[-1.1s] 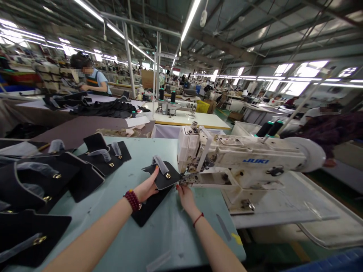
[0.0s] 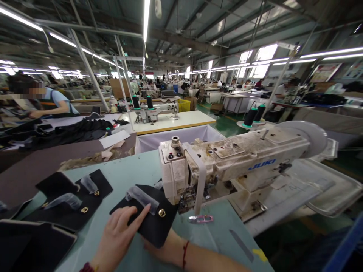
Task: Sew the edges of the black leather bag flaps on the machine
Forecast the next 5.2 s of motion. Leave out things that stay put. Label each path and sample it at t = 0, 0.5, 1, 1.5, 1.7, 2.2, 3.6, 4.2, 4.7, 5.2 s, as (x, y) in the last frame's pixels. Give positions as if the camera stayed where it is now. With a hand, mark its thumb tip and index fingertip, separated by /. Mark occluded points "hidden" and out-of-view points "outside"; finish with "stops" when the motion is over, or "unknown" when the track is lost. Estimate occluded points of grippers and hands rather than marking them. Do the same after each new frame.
black leather bag flap with wrapped handle: (145, 212) (154, 221) (149, 229) (150, 237) (148, 240) (150, 244) (147, 249) (146, 243) stops
left hand: (132, 219)/(147, 205) (152, 229)/(158, 205) (165, 231)/(171, 206) (169, 230)/(173, 208) (171, 232)/(174, 210) (172, 232)/(174, 211) (171, 233)/(172, 212) (171, 232)/(173, 213) stops

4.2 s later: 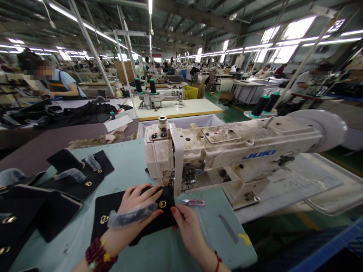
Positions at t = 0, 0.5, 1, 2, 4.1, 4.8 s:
black leather bag flap with wrapped handle: (135, 217) (134, 217) (134, 216) (136, 205) (139, 202) (146, 204)
left hand: (159, 210)/(163, 194) (159, 209)/(163, 194) (160, 208)/(164, 193) (162, 198)/(162, 192) unknown
right hand: (172, 208)/(168, 218) (172, 207)/(172, 220) (173, 206)/(172, 218) (172, 201)/(169, 212) (172, 197)/(174, 214) (171, 193)/(174, 210)

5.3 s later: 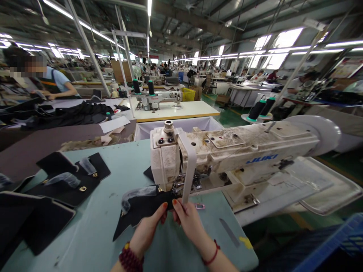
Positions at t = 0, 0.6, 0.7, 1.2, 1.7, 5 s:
black leather bag flap with wrapped handle: (142, 209) (140, 209) (140, 209) (140, 205) (141, 201) (143, 216)
left hand: (165, 206)/(163, 222) (168, 205)/(165, 219) (167, 204)/(165, 217) (165, 197)/(163, 213) (165, 192)/(165, 206) (168, 195)/(168, 207)
right hand: (174, 201)/(175, 219) (173, 204)/(174, 216) (173, 202)/(173, 214) (173, 196)/(171, 208) (172, 195)/(168, 210) unknown

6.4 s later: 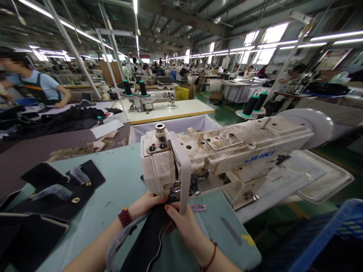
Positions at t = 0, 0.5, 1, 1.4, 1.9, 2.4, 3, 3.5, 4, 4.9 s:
black leather bag flap with wrapped handle: (147, 238) (152, 243) (156, 242) (172, 246) (171, 248) (170, 242) (170, 249) (170, 247) stops
left hand: (168, 197)/(172, 195) (170, 198)/(173, 187) (169, 196)/(172, 187) (170, 198)/(172, 196) (169, 196)/(172, 195) (156, 246)/(152, 226) (170, 222)/(177, 220) (166, 218)/(174, 219) (168, 219)/(177, 227) (167, 215)/(177, 227)
right hand: (166, 204)/(164, 217) (166, 204)/(169, 218) (167, 202)/(168, 217) (172, 206)/(175, 218) (172, 206)/(175, 216) (178, 232)/(187, 241) (183, 226)/(177, 241) (180, 227)/(181, 245) stops

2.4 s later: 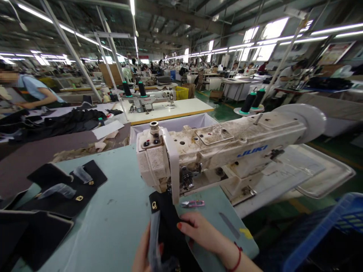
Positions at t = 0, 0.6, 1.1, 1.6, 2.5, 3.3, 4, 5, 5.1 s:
black leather bag flap with wrapped handle: (169, 236) (169, 242) (169, 240) (168, 241) (168, 238) (167, 235) (168, 226) (165, 219) (166, 220)
left hand: (156, 239)/(153, 221) (169, 217)/(176, 215) (165, 213)/(173, 214) (166, 213)/(175, 221) (165, 209)/(175, 220) (166, 202)/(177, 216) (165, 196)/(171, 201) (169, 191)/(174, 192) (169, 189)/(176, 191)
right hand: (176, 225)/(185, 234) (181, 220)/(176, 235) (177, 220)/(179, 238) (177, 222)/(180, 240) (176, 222)/(180, 239) (174, 213)/(179, 229) (172, 204)/(176, 217) (171, 197)/(177, 210) (171, 198)/(177, 211)

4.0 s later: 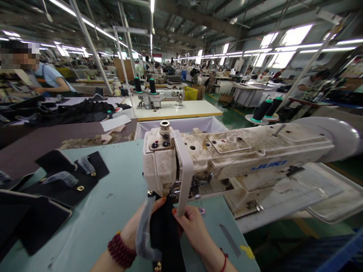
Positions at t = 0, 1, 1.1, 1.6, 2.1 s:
black leather bag flap with wrapped handle: (166, 233) (164, 225) (164, 225) (164, 229) (161, 227)
left hand: (166, 200)/(172, 206) (171, 196)/(176, 197) (172, 194)/(177, 196) (168, 205)/(175, 202) (169, 198)/(174, 198)
right hand: (172, 209)/(175, 223) (171, 201)/(176, 216) stops

